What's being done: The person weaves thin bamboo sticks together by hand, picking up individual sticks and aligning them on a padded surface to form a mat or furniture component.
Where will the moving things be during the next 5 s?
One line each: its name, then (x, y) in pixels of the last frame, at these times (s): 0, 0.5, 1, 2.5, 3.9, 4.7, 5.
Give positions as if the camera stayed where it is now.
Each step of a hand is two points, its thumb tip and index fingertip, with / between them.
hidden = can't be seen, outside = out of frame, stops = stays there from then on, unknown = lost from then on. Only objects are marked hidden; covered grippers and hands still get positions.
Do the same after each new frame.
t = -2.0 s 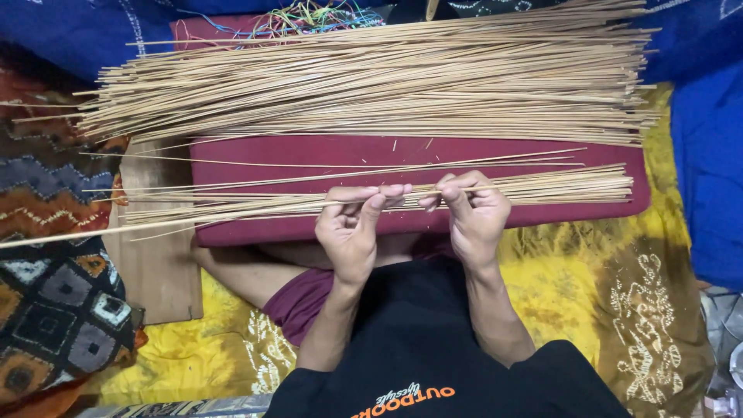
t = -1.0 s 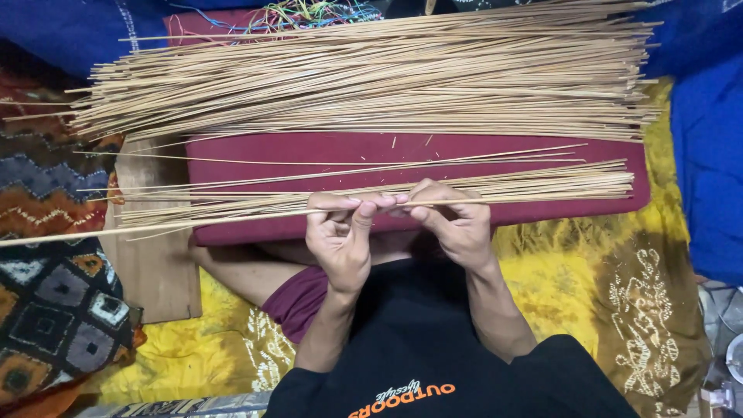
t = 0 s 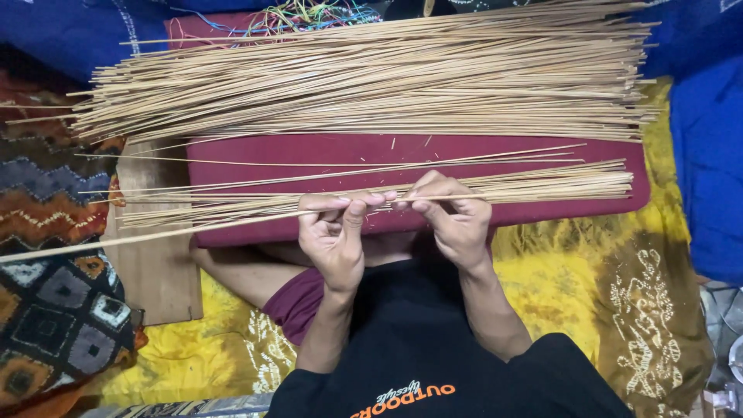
thin bamboo stick: (244, 222) (243, 220) (239, 226) (236, 249) (241, 213) (242, 227) (250, 221)
left hand: (364, 195)/(351, 200) (351, 196)/(337, 200) (382, 202)/(344, 203) (397, 208)/(362, 214) (359, 194)/(334, 200) (370, 198)/(344, 203) (379, 195)/(344, 199)
right hand: (411, 202)/(407, 201) (401, 212)/(396, 211) (403, 207)/(402, 209) (411, 202)/(407, 205) (430, 197)/(418, 198) (411, 213)/(421, 193) (448, 190)/(432, 193)

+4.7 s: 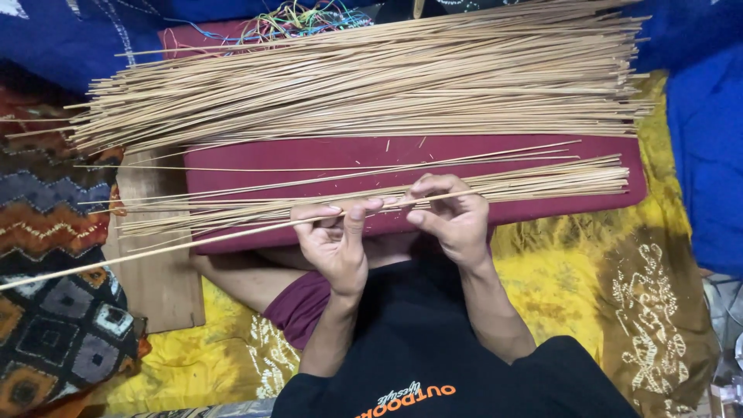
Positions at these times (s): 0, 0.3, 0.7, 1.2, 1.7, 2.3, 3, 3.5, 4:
thin bamboo stick: (238, 235) (245, 228) (231, 222) (227, 223) (227, 238) (227, 224) (229, 225) (228, 233) (224, 227)
left hand: (363, 202)/(337, 208) (371, 199)/(337, 205) (378, 195)/(350, 200) (365, 199)/(338, 202) (368, 202)/(341, 207) (365, 200)/(338, 204) stops
right hand: (405, 216)/(414, 196) (440, 193)/(424, 196) (421, 195)/(412, 196) (408, 221)/(409, 206) (432, 193)/(423, 193) (436, 207)/(423, 203) (446, 202)/(436, 197) (440, 193)/(436, 197) (424, 202)/(414, 220)

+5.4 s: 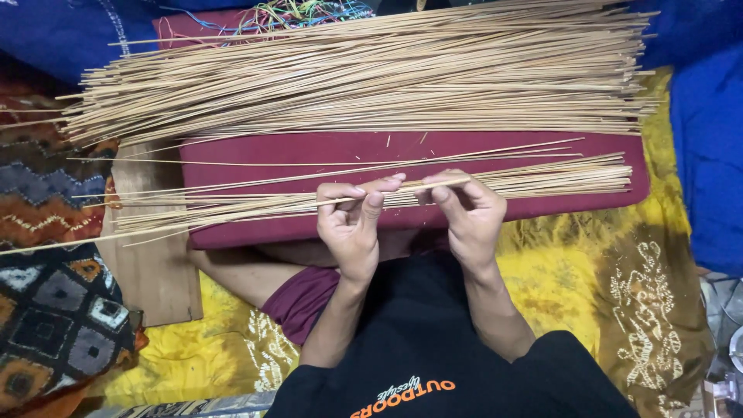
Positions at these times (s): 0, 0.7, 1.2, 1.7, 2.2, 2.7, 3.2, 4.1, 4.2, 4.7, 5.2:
thin bamboo stick: (232, 217) (247, 228) (246, 223) (248, 230) (248, 225) (246, 223) (243, 225) (244, 228) (243, 228) (244, 227) (242, 207)
left hand: (380, 190)/(363, 193) (370, 198)/(383, 197) (366, 197)/(379, 196) (375, 198)/(384, 196) (371, 197)/(381, 196) (354, 195)/(370, 192) (360, 197)/(372, 193) (365, 198)/(377, 195) (364, 198)/(378, 194) (372, 199)/(383, 195) (375, 191)/(388, 199)
right hand: (433, 188)/(421, 184) (443, 183)/(440, 188) (430, 197)/(426, 200) (422, 190)/(417, 195) (416, 204)/(415, 208) (412, 222)/(413, 233) (426, 203)/(425, 190) (398, 218)/(402, 223) (416, 212)/(414, 225) (402, 208)/(402, 213) (430, 210)/(414, 185)

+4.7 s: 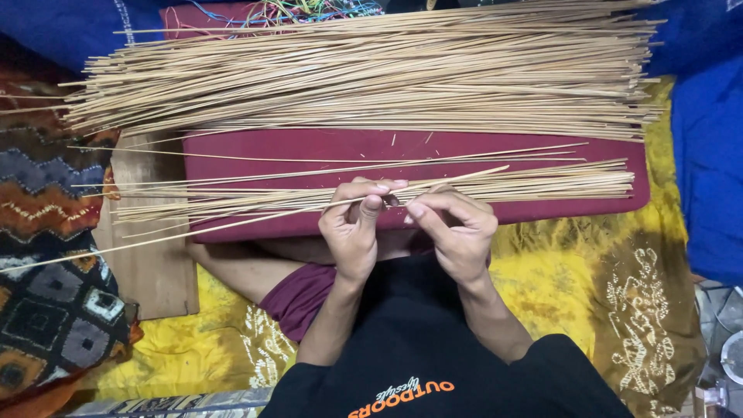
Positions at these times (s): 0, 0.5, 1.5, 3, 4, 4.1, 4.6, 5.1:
thin bamboo stick: (252, 221) (251, 200) (246, 194) (342, 166) stops
thin bamboo stick: hidden hidden hidden hidden hidden hidden (476, 108) (523, 155)
left hand: (381, 196)/(391, 193) (384, 189)/(396, 197) (419, 193)/(382, 190) (296, 176)/(281, 160) (321, 142)/(311, 126) (317, 139)/(310, 124) (240, 129)/(262, 125) (293, 164)/(315, 170)
right hand: (410, 206)/(409, 212) (439, 209)/(422, 184) (441, 188)/(431, 194) (523, 149)/(530, 134) (466, 79)/(465, 73) (471, 74)/(470, 70) (568, 104)/(600, 105) (534, 138)/(510, 154)

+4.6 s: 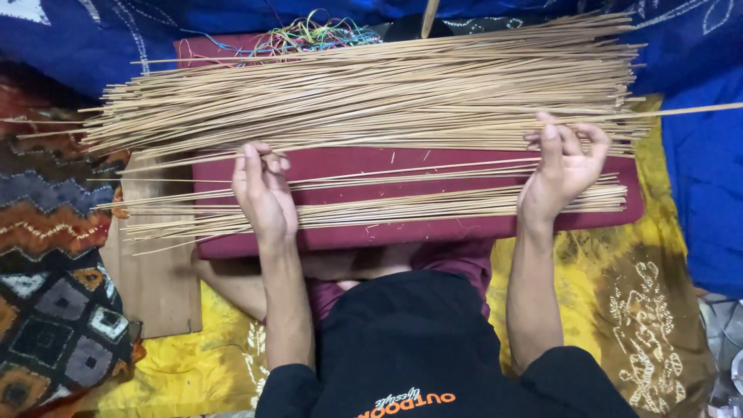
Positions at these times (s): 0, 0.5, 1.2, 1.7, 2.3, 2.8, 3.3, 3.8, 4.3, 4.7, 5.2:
thin bamboo stick: (464, 128) (510, 171) (530, 177) (525, 187) (523, 190) (523, 204) (531, 197) (537, 192) (528, 190) (525, 189) (525, 182)
left hand: (244, 149)/(265, 145) (293, 181)/(314, 187) (331, 202)/(354, 199) (328, 201)/(350, 231) (340, 213)/(342, 193) (341, 202)/(354, 207) (336, 219)/(358, 229) (340, 225)/(359, 241) (352, 211)/(355, 192) (346, 211)/(355, 201) (341, 204)/(344, 204)
right hand: (551, 123)/(582, 124) (521, 155)/(500, 170) (446, 183)/(430, 192) (450, 191)/(435, 202) (469, 192)/(452, 201) (454, 215)/(435, 227) (455, 205)/(438, 224) (458, 197)/(435, 212) (480, 183)/(457, 199) (477, 187)/(455, 201) (467, 186)/(450, 203)

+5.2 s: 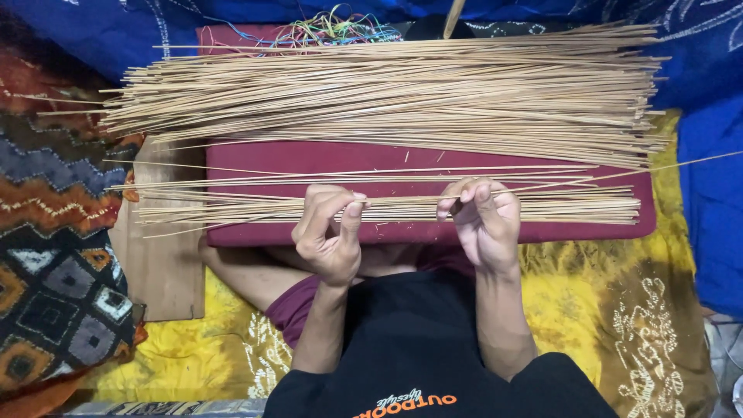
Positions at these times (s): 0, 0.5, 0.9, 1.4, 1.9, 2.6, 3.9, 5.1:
left hand: (361, 197)/(363, 198) (367, 214)/(371, 212) (366, 207)/(370, 206) (365, 206)/(368, 197) (359, 203)/(360, 205) (394, 224)/(394, 226) (340, 165)/(351, 155) (376, 208)/(381, 196)
right hand: (486, 187)/(467, 203) (489, 182)/(472, 196) (494, 180)/(475, 194) (490, 187)/(470, 200) (483, 193)/(464, 206) (486, 188)/(466, 201) (480, 175)/(458, 186) (476, 186)/(456, 199)

